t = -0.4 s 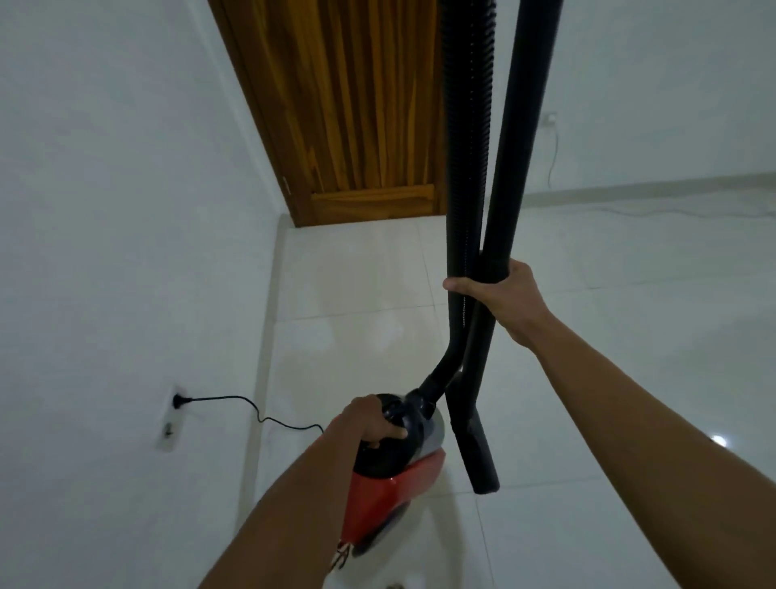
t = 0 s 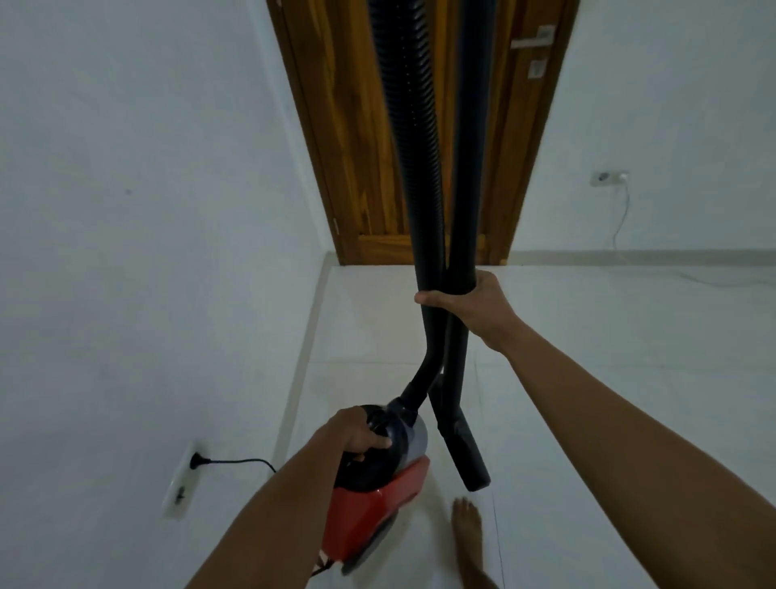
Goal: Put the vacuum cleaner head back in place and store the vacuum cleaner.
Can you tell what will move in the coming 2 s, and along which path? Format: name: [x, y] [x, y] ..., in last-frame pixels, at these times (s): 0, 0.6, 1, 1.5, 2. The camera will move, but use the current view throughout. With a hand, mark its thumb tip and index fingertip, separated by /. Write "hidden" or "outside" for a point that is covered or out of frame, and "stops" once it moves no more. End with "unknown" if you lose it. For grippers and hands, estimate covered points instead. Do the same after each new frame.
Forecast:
red and black vacuum cleaner body: [373, 480] [360, 306] [331, 249] [325, 244] [332, 267]
black vacuum wand with hose and floor head: [461, 249] [364, 130] [336, 109] [325, 153] [327, 194]
left hand: [393, 446]/[373, 430] [362, 278]/[349, 281] [335, 229]/[322, 233] [328, 231]/[320, 233] [336, 255]/[330, 263]
right hand: [417, 302]/[430, 287] [348, 163]/[353, 155] [326, 132]/[328, 130] [324, 174]/[323, 172] [326, 207]/[329, 201]

